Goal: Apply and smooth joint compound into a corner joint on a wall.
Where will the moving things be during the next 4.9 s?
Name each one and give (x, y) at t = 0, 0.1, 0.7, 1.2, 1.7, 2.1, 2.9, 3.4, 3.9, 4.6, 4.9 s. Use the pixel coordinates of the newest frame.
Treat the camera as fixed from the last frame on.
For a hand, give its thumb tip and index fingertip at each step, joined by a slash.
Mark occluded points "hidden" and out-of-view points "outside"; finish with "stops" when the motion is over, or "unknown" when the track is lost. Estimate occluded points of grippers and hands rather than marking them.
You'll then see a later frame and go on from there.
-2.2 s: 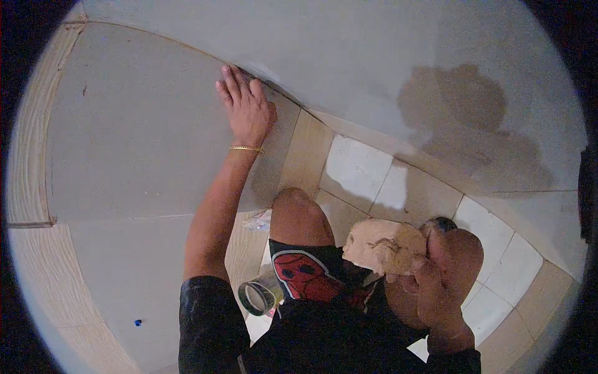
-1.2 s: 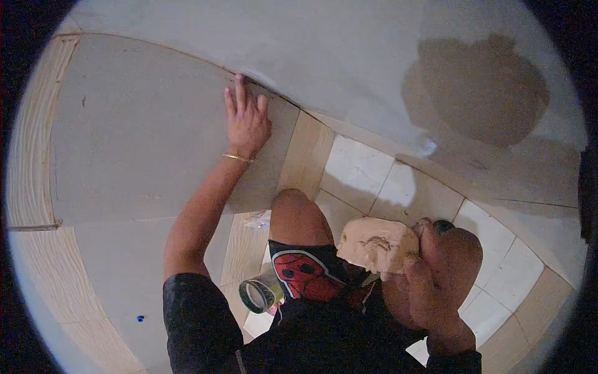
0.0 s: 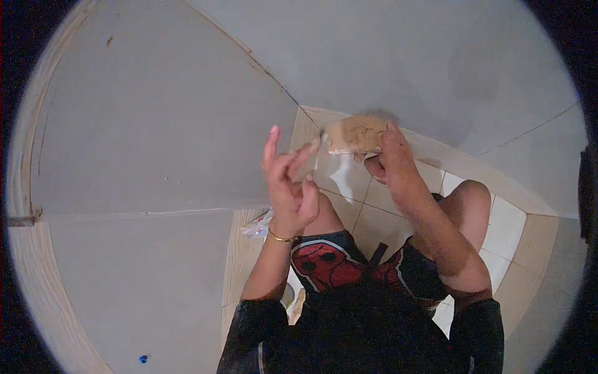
putty knife loaded with beige joint compound: (357, 136) (355, 139) (360, 131) (353, 138) (357, 134) (349, 138) (349, 120) (340, 123) (346, 128) (343, 124) (351, 122)
left hand: (306, 171)/(298, 148) (314, 169)/(299, 140) (293, 122)/(286, 98) (276, 90)/(266, 80) (278, 90)/(264, 76) (289, 111)/(281, 100) (294, 128)/(281, 103) (332, 148)/(318, 109) (342, 147)/(332, 117) (284, 105)/(274, 86) (294, 105)/(284, 86)
right hand: (360, 165)/(357, 141) (362, 167)/(359, 146) (372, 141)/(367, 131) (371, 139)/(368, 141) (368, 145)/(372, 142) (361, 153)/(364, 143) (364, 135)/(364, 127) (355, 134)/(351, 131) (356, 127)/(354, 130) (355, 128)/(356, 128) (362, 126)/(360, 126)

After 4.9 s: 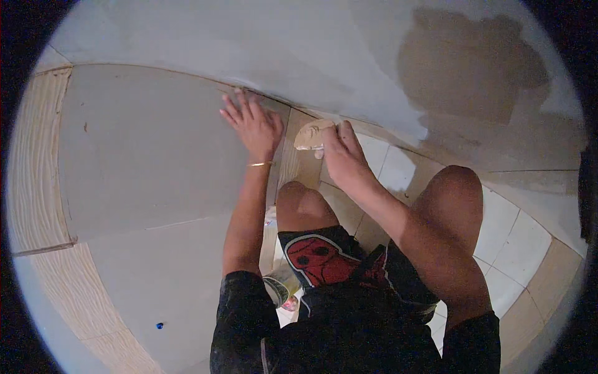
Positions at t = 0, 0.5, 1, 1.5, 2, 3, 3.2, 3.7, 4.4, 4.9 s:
left hand: (271, 114)/(257, 96) (277, 131)/(264, 113) (285, 165)/(274, 144) (257, 121)/(245, 104) (275, 112)/(264, 104) (293, 147)/(286, 139) (305, 181)/(300, 172) (298, 190)/(292, 185) (297, 176)/(290, 165) (269, 124)/(259, 116)
right hand: (324, 140)/(327, 137) (323, 134)/(328, 132) (318, 137)/(316, 137) (324, 123)/(319, 131) (323, 138)/(324, 135) (329, 123)/(327, 130) (325, 121)/(320, 134) (327, 124)/(318, 137) (325, 147)/(326, 143) (331, 129)/(330, 130)

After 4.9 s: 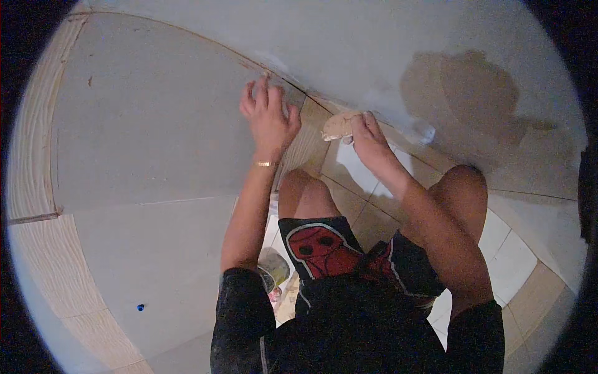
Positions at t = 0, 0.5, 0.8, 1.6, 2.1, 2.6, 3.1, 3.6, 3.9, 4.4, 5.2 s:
putty knife loaded with beige joint compound: (341, 125) (336, 130) (337, 130) (333, 130) (340, 129) (345, 126) (336, 140) (345, 147) (326, 165) (344, 177) (360, 176)
left hand: (293, 107)/(285, 97) (303, 104)/(293, 93) (298, 100)/(287, 89) (287, 93)/(278, 83) (281, 97)/(272, 87) (302, 138)/(285, 115) (316, 170)/(300, 143) (294, 129)/(292, 111) (273, 91)/(261, 73) (294, 113)/(290, 94) (320, 84)/(306, 75)
right hand: (357, 124)/(354, 124) (347, 134)/(349, 126) (348, 123)/(353, 123) (346, 134)/(347, 126) (354, 122)/(353, 126) (364, 120)/(353, 133) (359, 136)/(342, 146) (372, 146)/(353, 156) (353, 162)/(334, 164) (373, 174)/(352, 177) (389, 177)/(373, 178)

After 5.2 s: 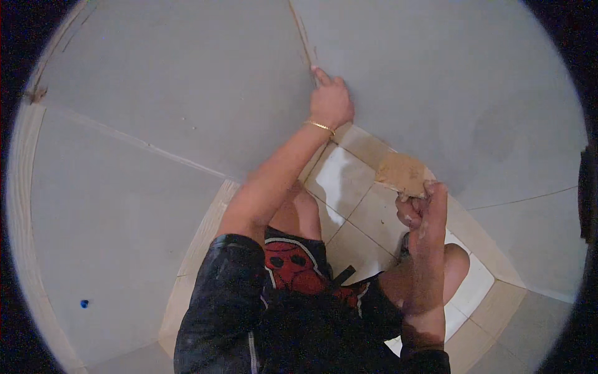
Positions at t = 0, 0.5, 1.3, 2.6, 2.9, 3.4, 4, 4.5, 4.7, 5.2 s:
putty knife loaded with beige joint compound: (403, 175) (402, 163) (411, 163) (376, 148) (376, 152) (398, 143) (436, 150) (441, 143) (451, 139) (407, 138)
left hand: (344, 97)/(332, 86) (322, 137)/(326, 114) (332, 114)/(326, 100) (312, 146)/(340, 132) (320, 157)/(332, 118) (355, 198)/(343, 138) (303, 94)/(288, 85) (322, 113)/(315, 105) (311, 99)/(300, 89) (340, 136)/(333, 117)
right hand: (432, 176)/(411, 178) (427, 162)/(411, 166) (440, 163)/(413, 163) (376, 172)/(379, 151) (390, 160)/(378, 156) (412, 153)/(395, 154) (469, 161)/(437, 161) (470, 156)/(444, 158) (474, 152)/(450, 156) (411, 156)/(417, 141)

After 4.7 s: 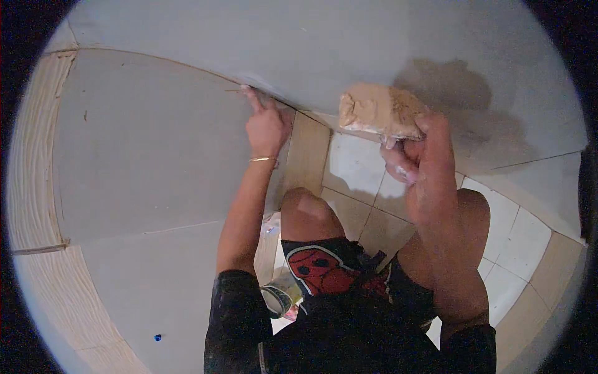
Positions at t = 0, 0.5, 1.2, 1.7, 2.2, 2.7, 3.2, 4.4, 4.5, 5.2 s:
putty knife loaded with beige joint compound: (382, 112) (362, 122) (361, 127) (364, 115) (349, 118) (357, 119) (354, 122) (358, 121) (366, 112) (366, 112)
left hand: (284, 112)/(272, 107) (301, 145)/(291, 130) (322, 176)/(292, 147) (297, 118)/(286, 105) (310, 128)/(302, 116) (295, 124)/(286, 110) (282, 131)/(268, 110) (221, 169)/(224, 130) (246, 149)/(248, 125) (310, 120)/(303, 106)
right hand: (421, 113)/(390, 132) (370, 139)/(377, 118) (362, 150)/(367, 127) (367, 139)/(376, 113) (374, 129)/(373, 119) (373, 134)/(370, 118) (374, 131)/(372, 112) (366, 129)/(368, 121) (378, 127)/(384, 116) (375, 130)/(381, 107)

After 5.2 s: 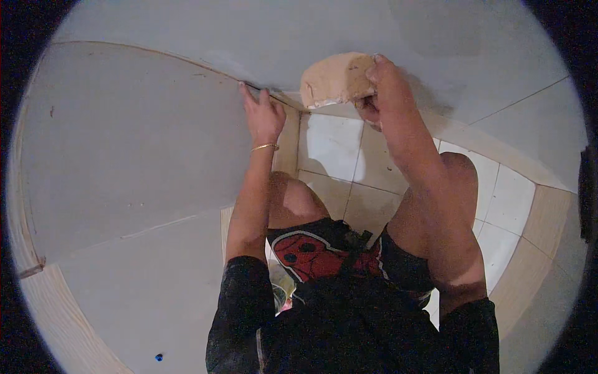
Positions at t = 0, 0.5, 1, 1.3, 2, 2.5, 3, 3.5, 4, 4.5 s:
putty knife loaded with beige joint compound: (337, 80) (335, 88) (334, 81) (322, 90) (342, 71) (340, 75) (344, 72) (334, 78) (334, 79) (329, 77)
left hand: (274, 103)/(265, 90) (292, 110)/(280, 97) (287, 112)/(279, 104) (249, 117)/(238, 91) (292, 134)/(289, 118) (280, 100)/(269, 88) (290, 104)/(277, 97) (285, 113)/(269, 100) (296, 107)/(284, 97) (277, 107)/(271, 102)
right hand: (349, 99)/(354, 74) (362, 97)/(356, 76) (354, 90)/(350, 73) (347, 94)/(341, 72) (353, 95)/(358, 72) (364, 85)/(361, 66) (356, 92)/(359, 71) (356, 88)/(354, 70) (362, 90)/(359, 71) (349, 89)/(350, 63)

